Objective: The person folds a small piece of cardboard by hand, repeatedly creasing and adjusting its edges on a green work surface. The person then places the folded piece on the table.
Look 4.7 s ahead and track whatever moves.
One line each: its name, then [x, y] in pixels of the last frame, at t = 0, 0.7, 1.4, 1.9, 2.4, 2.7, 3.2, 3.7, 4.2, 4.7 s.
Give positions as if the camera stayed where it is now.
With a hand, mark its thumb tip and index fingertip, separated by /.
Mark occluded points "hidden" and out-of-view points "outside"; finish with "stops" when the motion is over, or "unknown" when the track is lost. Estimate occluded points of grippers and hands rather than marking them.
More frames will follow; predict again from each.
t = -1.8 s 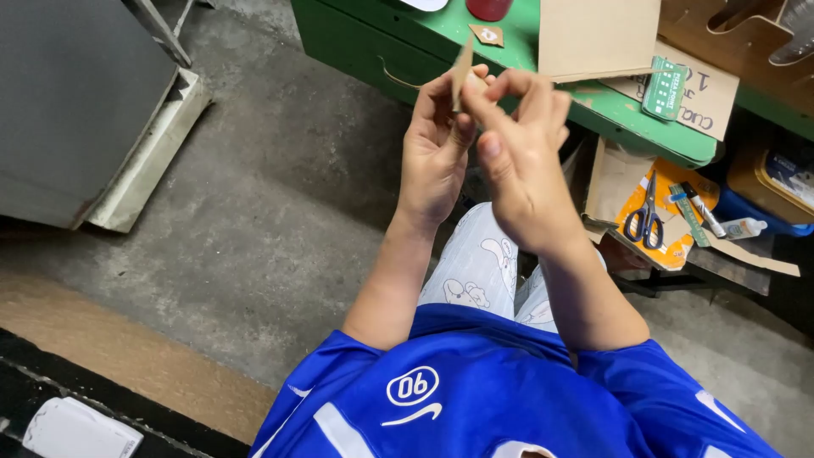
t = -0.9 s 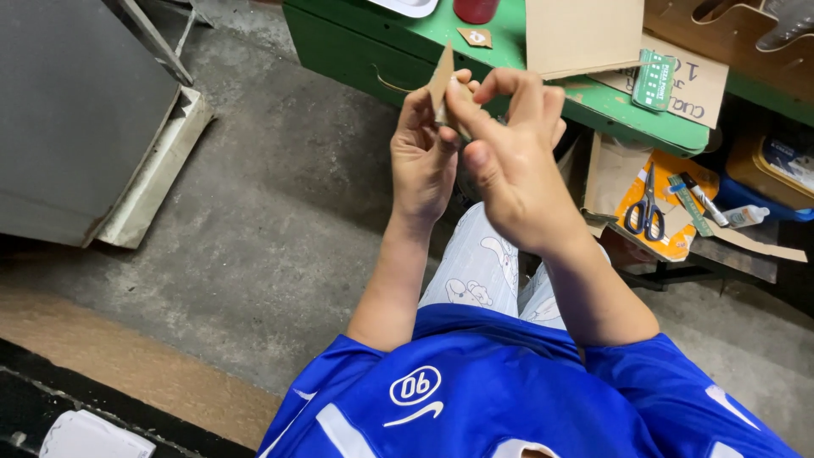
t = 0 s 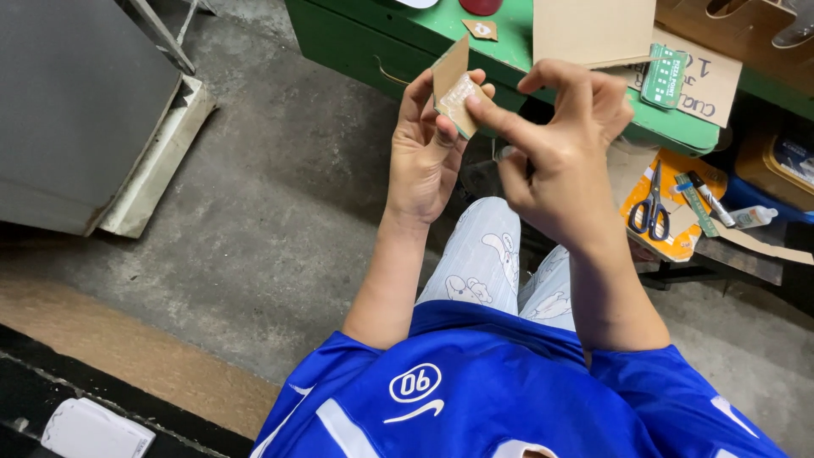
small folded cardboard piece: [455, 89] [473, 93] [489, 120] [502, 126] [509, 131] [516, 135] [525, 142] [532, 144] [541, 147] [551, 149]
left hand: [443, 126]/[438, 71] [455, 127]/[450, 74] [482, 125]/[489, 105] [486, 129]/[500, 114] [489, 129]/[505, 121] [501, 136]/[518, 125] [508, 137]/[525, 134] [518, 142]/[525, 138] [512, 139]/[530, 135] [503, 138]/[534, 139]
right hand: [523, 143]/[467, 106] [501, 116]/[482, 119] [531, 113]/[498, 111] [545, 126]/[513, 124] [550, 130]/[518, 132] [549, 135]/[526, 136] [549, 143]/[542, 140] [584, 171]/[603, 133] [598, 161]/[577, 143] [584, 176]/[543, 165]

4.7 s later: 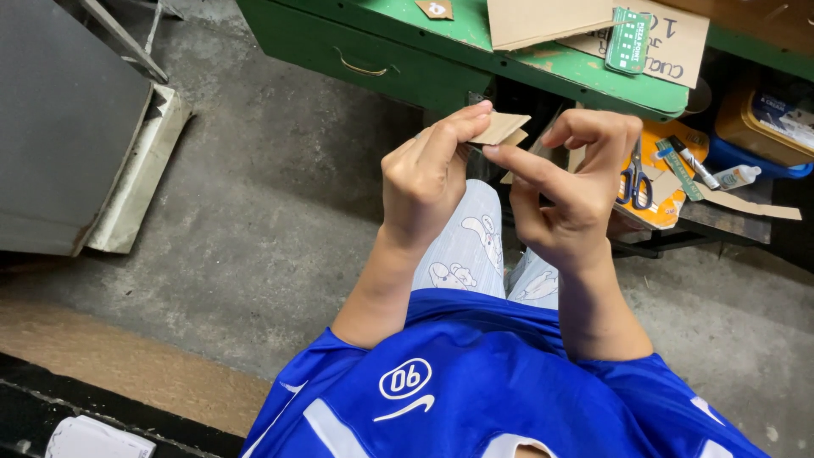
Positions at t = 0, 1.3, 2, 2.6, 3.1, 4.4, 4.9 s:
small folded cardboard piece: [501, 130] [552, 174] [582, 190] [594, 199] [598, 196] [537, 30] [525, 45]
large folded cardboard sheet: [549, 19] [549, 19] [549, 19] [549, 19] [549, 19] outside outside
left hand: [453, 123]/[483, 122] [521, 157]/[543, 160] [575, 205]/[573, 186] [602, 183]/[587, 189] [601, 186]/[589, 192] [497, 36]/[502, 27] [512, 24]/[516, 23]
right hand: [536, 155]/[491, 147] [566, 170]/[636, 97] [611, 162]/[703, 141] [630, 169]/[734, 146] [632, 173]/[737, 151] [563, 20]/outside [537, 26]/[546, 24]

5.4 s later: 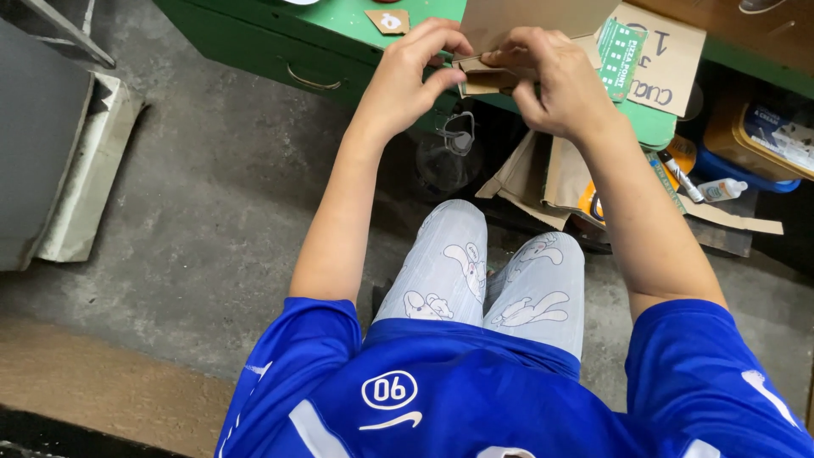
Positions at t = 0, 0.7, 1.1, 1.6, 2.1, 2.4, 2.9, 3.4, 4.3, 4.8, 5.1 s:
large folded cardboard sheet: [532, 17] [519, 23] [523, 23] [527, 19] [527, 20] [535, 20] [549, 18] stops
left hand: [459, 73]/[467, 58] [475, 101]/[469, 57] [474, 102]/[472, 56] [475, 97]/[472, 57] [474, 98]/[472, 57] [476, 94]/[465, 68] [461, 55]/[460, 53] [449, 57]/[457, 56] [450, 60]/[454, 49] [456, 62]/[454, 49] [448, 63]/[452, 51]
right hand: [531, 84]/[504, 49] [509, 65]/[526, 25] [508, 61]/[512, 21] [502, 75]/[498, 33] [501, 74]/[502, 40] [516, 75]/[504, 45] [506, 74]/[513, 53] [500, 71]/[518, 55] [496, 66]/[509, 52] [499, 77]/[494, 47] [496, 68]/[497, 50]

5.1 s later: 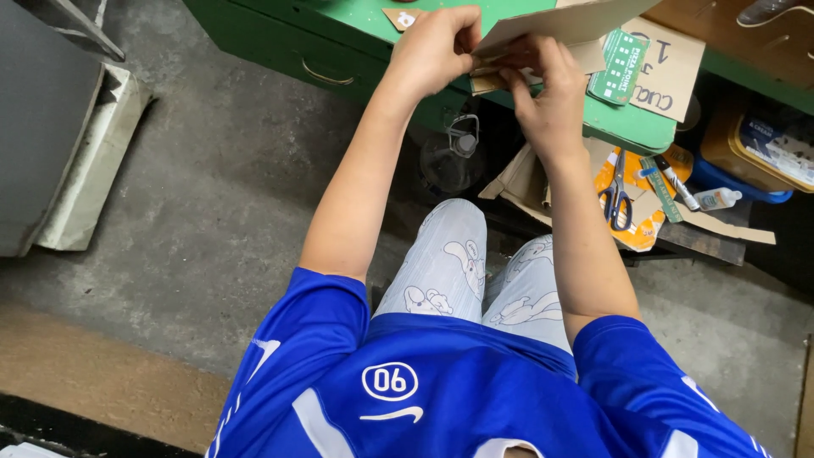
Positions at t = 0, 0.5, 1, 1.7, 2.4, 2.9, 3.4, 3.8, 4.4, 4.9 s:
large folded cardboard sheet: [565, 25] [575, 31] [578, 39] [576, 43] stops
left hand: [462, 63]/[467, 51] [457, 60]/[466, 59] [461, 64]/[474, 63] [455, 65]/[475, 63] [457, 61]/[488, 57] [457, 64]/[484, 53] [453, 63]/[481, 58] stops
right hand: [510, 68]/[512, 49] [507, 66]/[534, 64] [507, 68]/[539, 62] [505, 77]/[534, 68] [523, 100]/[520, 79] [527, 102]/[516, 84] [514, 70]/[536, 70] stops

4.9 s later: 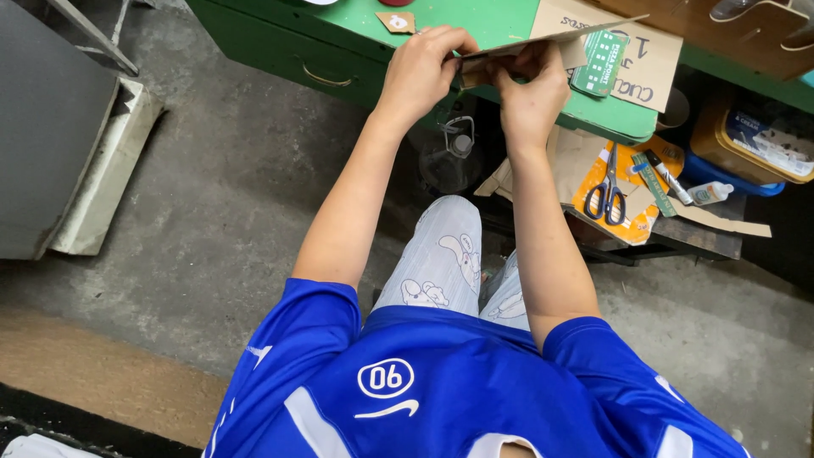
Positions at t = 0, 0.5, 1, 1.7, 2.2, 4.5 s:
large folded cardboard sheet: [552, 41] [551, 43] [548, 45] [543, 55] [548, 49] [511, 59]
left hand: [452, 63]/[470, 56] [448, 70]/[473, 62] [456, 68]/[467, 64] [458, 66]/[466, 64] [462, 66]/[467, 66] [469, 61]/[480, 57]
right hand: [495, 66]/[519, 64] [494, 66]/[518, 63] [493, 66]/[518, 65] [543, 138]/[558, 123] [507, 101]/[491, 63] [402, 23]/[404, 10]

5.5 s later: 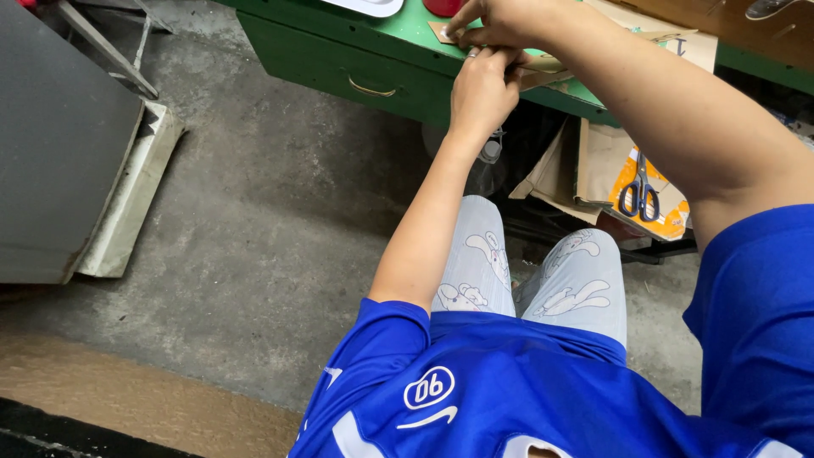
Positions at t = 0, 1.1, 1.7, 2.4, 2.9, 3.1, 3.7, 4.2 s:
large folded cardboard sheet: [549, 70] [571, 71] stops
left hand: [513, 68]/[524, 66] [507, 80]/[520, 76] stops

